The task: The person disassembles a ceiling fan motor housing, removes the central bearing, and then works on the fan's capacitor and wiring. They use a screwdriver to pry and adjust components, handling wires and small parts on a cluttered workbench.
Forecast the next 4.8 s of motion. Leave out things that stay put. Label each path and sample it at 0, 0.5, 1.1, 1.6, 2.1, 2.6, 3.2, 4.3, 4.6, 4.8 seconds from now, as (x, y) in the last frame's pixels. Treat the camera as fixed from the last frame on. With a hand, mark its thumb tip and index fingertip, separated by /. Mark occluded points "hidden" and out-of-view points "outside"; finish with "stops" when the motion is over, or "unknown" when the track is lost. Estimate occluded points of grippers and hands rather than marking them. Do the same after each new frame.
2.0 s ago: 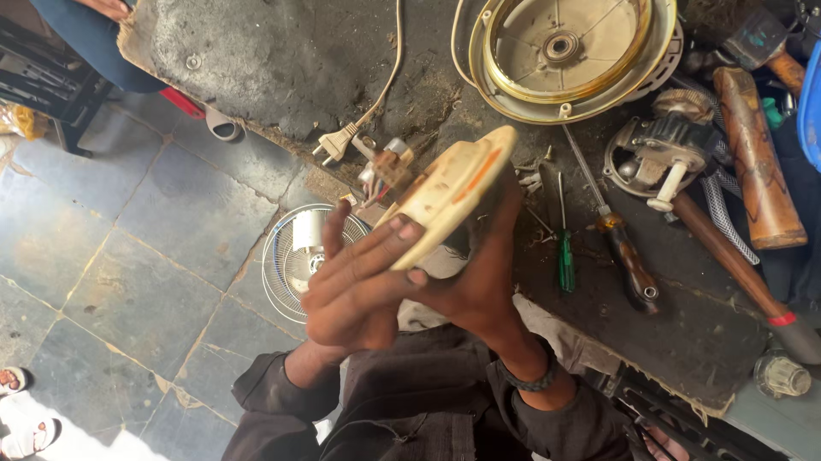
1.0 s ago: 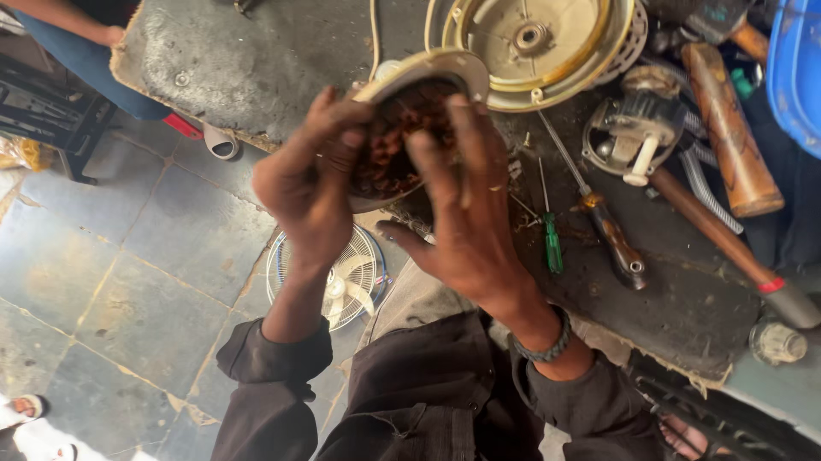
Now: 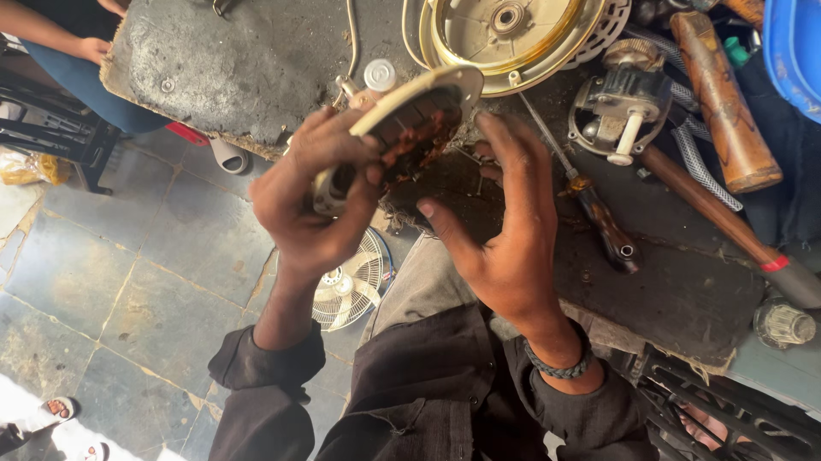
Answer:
cream fan motor cover with stator and capacitor: (395, 134) (411, 187) (419, 186) (408, 158) (389, 155) (388, 153) (389, 154) (391, 152) stops
small green-handled screwdriver: (545, 212) (545, 212) (545, 212) (545, 212) (539, 213) (557, 207) (455, 179) (449, 188) (454, 182) (454, 177)
left hand: (367, 167)/(366, 150) (343, 124)/(356, 100) (360, 113)/(379, 123) (390, 121)/(382, 107) (370, 100)/(334, 118) (367, 101)/(346, 109) (347, 102)/(362, 98) (345, 102)/(358, 103) (349, 105)/(361, 99) (350, 104)/(363, 99)
right hand: (422, 205)/(486, 113) (447, 200)/(439, 159) (468, 220)/(463, 207) (537, 236)/(573, 208) (520, 229)/(556, 220) (558, 230)/(579, 221) (479, 186)/(481, 174) (452, 200)/(449, 179) (447, 184)/(449, 170) (447, 187)/(455, 161)

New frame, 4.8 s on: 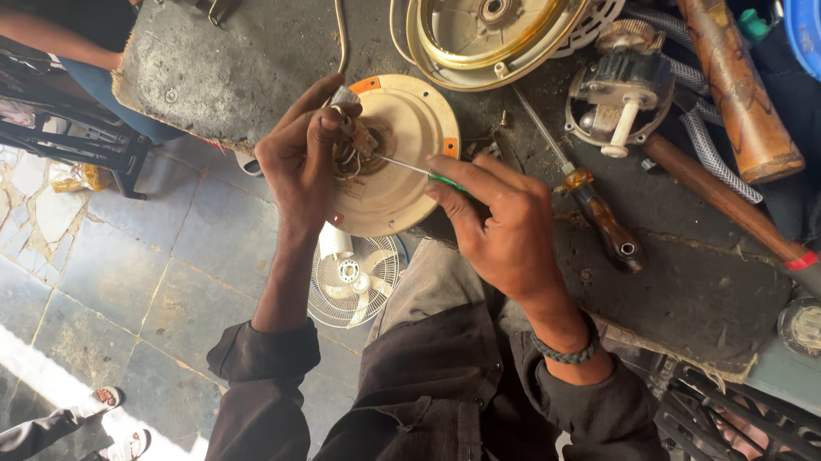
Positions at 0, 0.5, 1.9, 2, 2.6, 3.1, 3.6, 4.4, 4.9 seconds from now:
small green-handled screwdriver: (436, 177) (431, 183) (417, 173) (431, 184) (432, 189) (438, 182) (433, 187) (427, 186) (426, 190)
left hand: (329, 111)/(348, 104) (330, 113)/(348, 105) (333, 112)/(352, 108) (335, 113)/(353, 116) (333, 115)/(352, 111) (331, 114)/(353, 107) (334, 118)/(355, 111) (344, 116)/(359, 111) (350, 119)/(365, 116)
right hand: (429, 188)/(437, 161) (447, 183)/(445, 165) (425, 193)/(425, 169) (427, 194)/(435, 170) (435, 199)/(440, 180) (435, 186)/(439, 177) (420, 194)/(436, 191) (416, 188)/(439, 201) (430, 193)/(450, 210)

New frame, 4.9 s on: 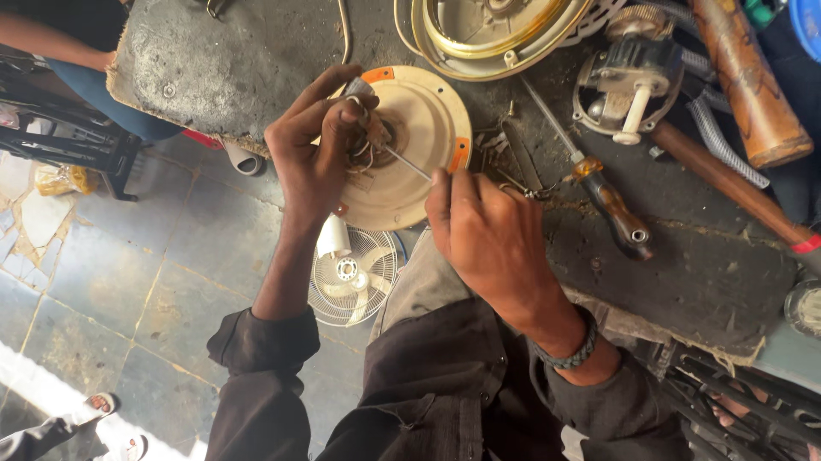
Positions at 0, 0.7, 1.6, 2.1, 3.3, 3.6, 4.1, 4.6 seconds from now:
left hand: (349, 106)/(364, 103) (342, 102)/(360, 96) (338, 103)/(356, 97) stops
right hand: (432, 182)/(452, 199) (420, 174)/(441, 158) (425, 189)/(447, 143) (432, 195)/(439, 166) (427, 208)/(445, 167) (445, 188)/(447, 164) (438, 183)/(443, 162) (421, 185)/(432, 165)

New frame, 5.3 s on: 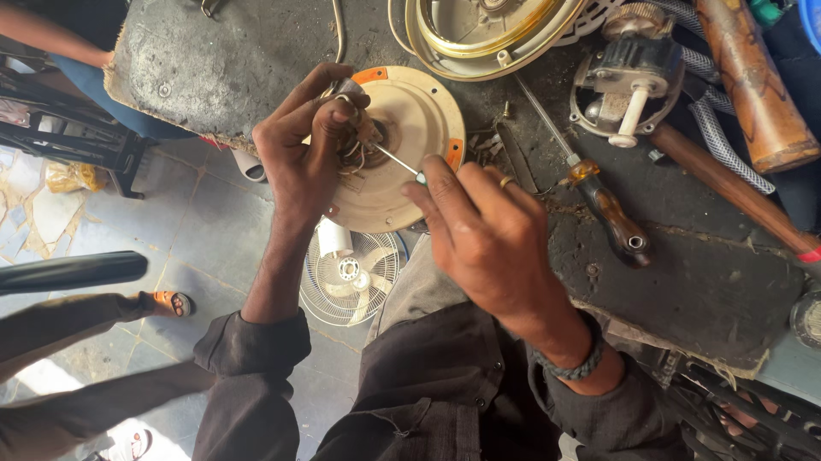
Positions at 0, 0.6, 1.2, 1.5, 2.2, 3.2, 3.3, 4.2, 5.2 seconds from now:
small green-handled screwdriver: (421, 177) (428, 179) (433, 181) (434, 181) (427, 172) (444, 186) (443, 184) (418, 170) (440, 176)
left hand: (341, 101)/(355, 98) (347, 94)/(363, 96) (359, 101)/(371, 101) (359, 102)/(371, 99) (362, 103)/(371, 101) (370, 104)/(378, 104) (369, 101)/(373, 107) (350, 99)/(370, 96) (341, 106)/(364, 105)
right hand: (413, 194)/(428, 160) (415, 183)/(433, 170) (422, 184)/(451, 200) (436, 169)/(453, 190) (428, 168)/(435, 189) (453, 199)/(433, 166) (450, 202)/(433, 166) (420, 189)/(427, 155) (439, 190)/(456, 175)

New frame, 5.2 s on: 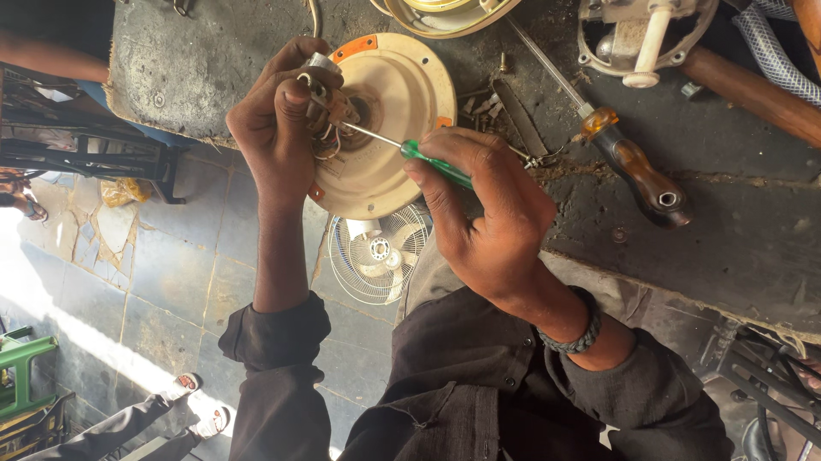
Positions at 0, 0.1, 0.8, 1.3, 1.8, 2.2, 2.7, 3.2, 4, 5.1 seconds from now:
small green-handled screwdriver: (412, 150) (414, 151) (418, 156) (416, 159) (396, 168) (410, 168) (406, 177) (421, 155) (425, 163) (406, 155)
left hand: (295, 87)/(332, 81) (298, 87)/(332, 81) (297, 85)/(330, 77) (303, 81)/(334, 79) (311, 87)/(341, 82) (311, 81)/(338, 76) (311, 85)/(338, 80) (316, 88)/(341, 81) (321, 83)/(343, 78) (334, 79)/(348, 79)
right hand: (414, 166)/(430, 145) (416, 166)/(433, 146) (425, 173)/(440, 151) (404, 175)/(426, 145) (391, 196)/(400, 167) (411, 186)/(415, 152) (400, 200)/(412, 158) (410, 169)/(422, 145) (409, 176)/(426, 142) (439, 160)/(432, 135)

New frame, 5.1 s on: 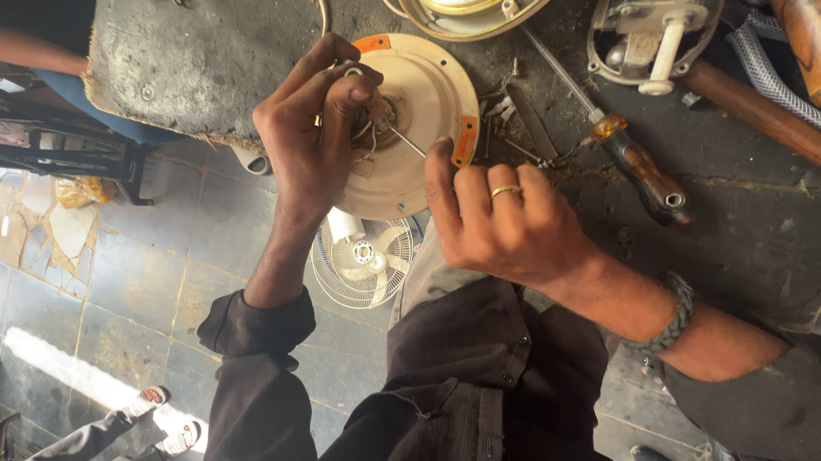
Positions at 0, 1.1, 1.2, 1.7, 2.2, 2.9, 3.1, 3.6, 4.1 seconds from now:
cream fan motor cover with stator and capacitor: (387, 125) (398, 123) (395, 125) (456, 146) (431, 129) (458, 115) stops
small green-handled screwdriver: (423, 155) (651, 185) (639, 186) (670, 181) (679, 155) (648, 179) stops
left hand: (355, 78)/(366, 79) (352, 83)/(362, 79) (350, 78)/(363, 84) (425, 99)/(427, 99) (409, 87)/(397, 74) outside outside outside outside
right hand: (456, 161)/(451, 137) (649, 188)/(681, 162) (643, 187)/(672, 162) (660, 176)/(692, 150) (661, 169)/(681, 145) (627, 177)/(676, 152) (629, 178)/(684, 151) (620, 180)/(674, 148) (660, 183)/(718, 148)

